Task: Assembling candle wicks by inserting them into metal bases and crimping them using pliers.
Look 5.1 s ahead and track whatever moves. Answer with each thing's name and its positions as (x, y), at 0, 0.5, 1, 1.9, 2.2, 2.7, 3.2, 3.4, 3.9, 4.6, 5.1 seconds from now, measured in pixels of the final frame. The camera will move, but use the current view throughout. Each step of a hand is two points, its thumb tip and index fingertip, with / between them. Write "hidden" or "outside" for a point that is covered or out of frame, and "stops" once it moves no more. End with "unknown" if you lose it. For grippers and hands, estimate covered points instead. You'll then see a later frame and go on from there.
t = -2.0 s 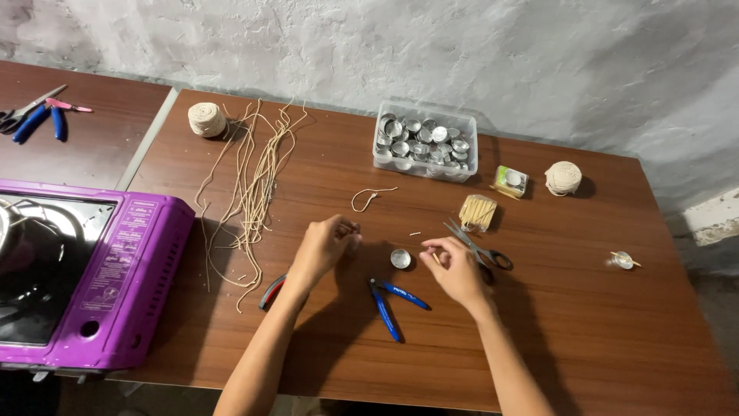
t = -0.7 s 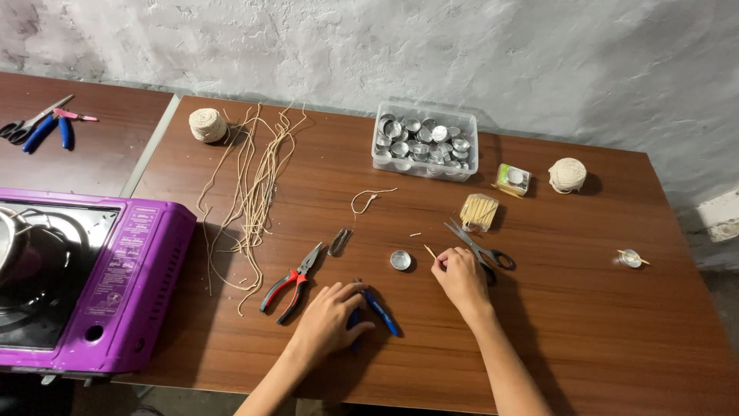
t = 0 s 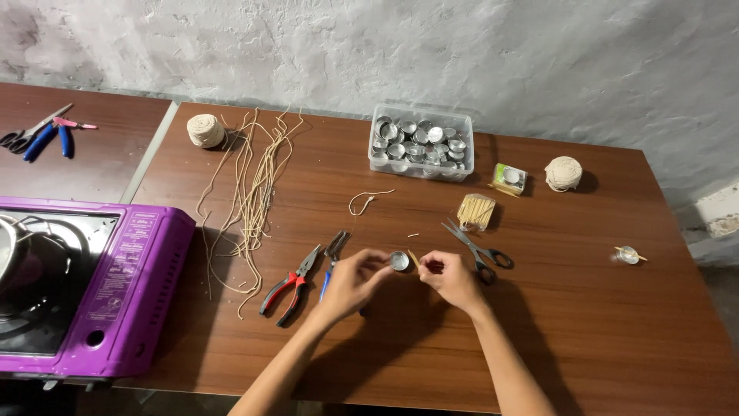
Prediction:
thin wooden stick: (416, 261) (409, 258) (375, 239) (378, 243) (377, 243) (379, 246) (389, 252) (389, 252) (398, 252) (399, 263) (399, 264)
left hand: (392, 270)/(388, 260) (412, 261)/(409, 253) (378, 231)/(376, 225) (381, 239)/(378, 233) (380, 237)/(377, 232) (383, 242)/(381, 235) (394, 250)/(394, 243) (391, 251)/(394, 246) (398, 255)/(400, 249) (403, 265)/(405, 260) (401, 267)/(404, 264)
right hand: (416, 272)/(417, 271) (406, 264)/(406, 264) (410, 245)/(411, 241) (421, 253)/(426, 250) (418, 251)/(423, 252) (418, 253)/(424, 253) (414, 263)/(419, 261) (416, 263)/(420, 262) (400, 257)/(404, 240) (401, 259)/(402, 258) (401, 263)/(401, 265)

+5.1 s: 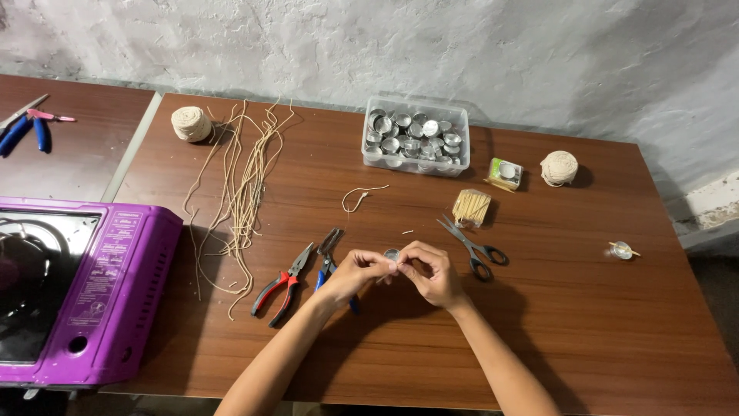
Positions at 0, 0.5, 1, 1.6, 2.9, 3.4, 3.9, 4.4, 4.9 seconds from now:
thin wooden stick: (394, 266) (400, 254) (395, 255) (392, 261) (394, 257) (397, 260) (399, 259) (403, 255) (402, 252)
left hand: (396, 268)/(400, 265) (396, 260)/(402, 252) (390, 260)/(385, 264) (388, 263)/(385, 268) (392, 265)/(394, 262) (394, 265)/(392, 262) (401, 264)/(401, 262) (401, 261)/(401, 259) (399, 257)/(400, 252)
right hand: (396, 264)/(396, 266) (409, 248)/(408, 251) (401, 255)/(399, 258) (394, 260)/(393, 264) (403, 257)/(401, 256) (404, 259)/(404, 258) (405, 254)/(407, 258) (403, 251)/(402, 256) (402, 252)/(399, 252)

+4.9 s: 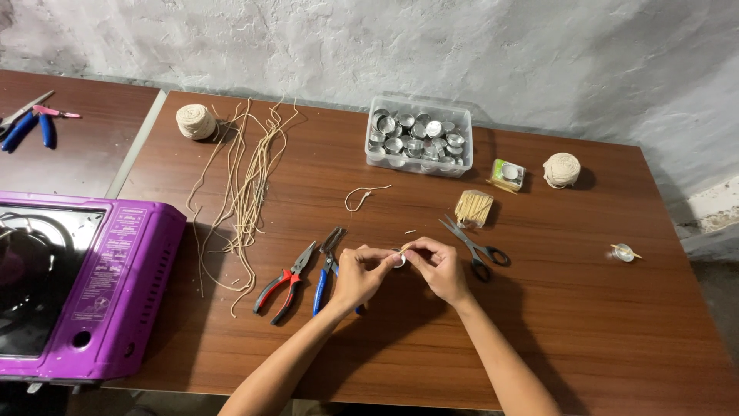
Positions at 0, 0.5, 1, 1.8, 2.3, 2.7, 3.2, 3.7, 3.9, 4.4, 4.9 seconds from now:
thin wooden stick: (403, 252) (404, 256) (411, 277) (408, 265) (409, 265) (408, 267) (410, 264) (410, 275) (414, 277) (412, 265) (418, 277)
left hand: (400, 257)/(401, 252) (404, 261)/(406, 256) (405, 280)/(409, 279) (402, 270)/(403, 269) (407, 271)/(412, 272) (406, 273)/(410, 272) (405, 269)/(408, 278) (411, 277)/(408, 292) (411, 280)/(409, 293) (403, 275)/(401, 275) (412, 282)/(410, 297)
right hand: (403, 252)/(400, 252) (405, 255)/(404, 255) (411, 267)/(410, 274) (413, 260)/(414, 262) (409, 263)/(408, 264) (410, 268)/(409, 263) (408, 265)/(407, 263) (407, 275)/(406, 267) (406, 278)/(409, 278) (409, 267)/(411, 269) (407, 280)/(410, 280)

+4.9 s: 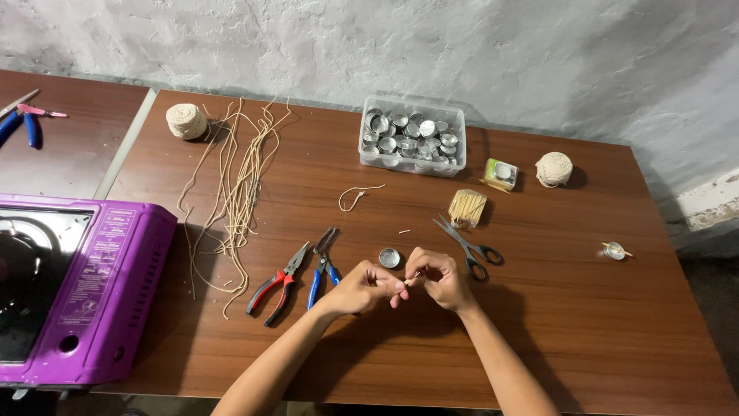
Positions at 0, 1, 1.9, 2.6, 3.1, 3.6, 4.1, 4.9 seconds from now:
thin wooden stick: (412, 277) (405, 268) (403, 267) (398, 264) (397, 262) (398, 265) (405, 272) (401, 264)
left hand: (407, 283)/(404, 298) (400, 271)/(401, 285) (408, 278)/(408, 269) (403, 266)/(403, 259) (399, 262)/(399, 260) (401, 263)/(400, 264) (400, 267)/(399, 276) (396, 264)/(396, 260)
right hand: (401, 281)/(405, 280) (405, 266)/(404, 270) (408, 261)/(411, 267) (407, 257)/(406, 260) (402, 263)/(403, 260) (401, 268)/(406, 264) (407, 267)/(409, 269) (405, 264)/(404, 265)

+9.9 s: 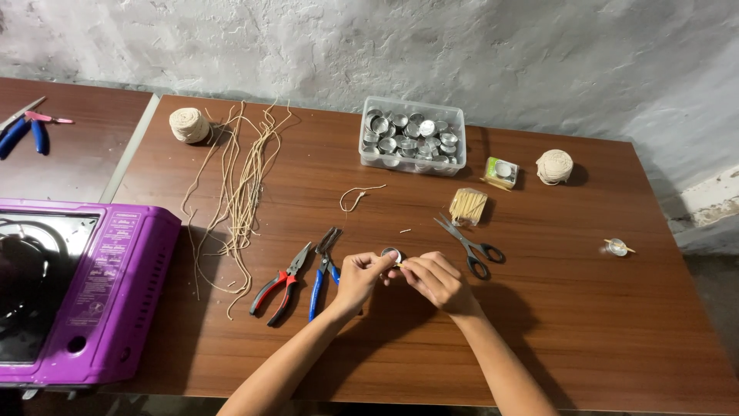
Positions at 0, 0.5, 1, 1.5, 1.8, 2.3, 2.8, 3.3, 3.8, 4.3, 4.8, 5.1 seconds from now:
blue-handled cutting pliers: (326, 277) (326, 277) (326, 277) (326, 277) (326, 277) (326, 277) (326, 277) (326, 277) (326, 277) (326, 277) (326, 277) (329, 296)
thin wooden stick: (398, 265) (400, 261) (398, 260) (399, 260) (398, 259) (398, 259) (398, 259) (394, 266) (396, 261) (405, 246) stops
left hand: (396, 254)/(391, 268) (395, 258)/(388, 254) (394, 252)/(390, 259) (394, 253)/(392, 262) (394, 253)/(392, 260) (394, 252)/(392, 260) (398, 261)/(388, 259) (398, 263)/(389, 258) (400, 256)/(387, 257) (339, 280)/(315, 273) (348, 298)/(301, 291) (319, 300)/(304, 297)
right hand: (404, 264)/(403, 264) (403, 260)/(403, 263) (401, 262)/(401, 262) (403, 261)/(403, 259) (401, 261)/(401, 258) (401, 260)/(403, 256) (403, 259)/(398, 262) (397, 270)/(390, 273) (396, 268)/(390, 259) (409, 253)/(408, 249) (412, 258)/(412, 258) (416, 259)/(414, 259)

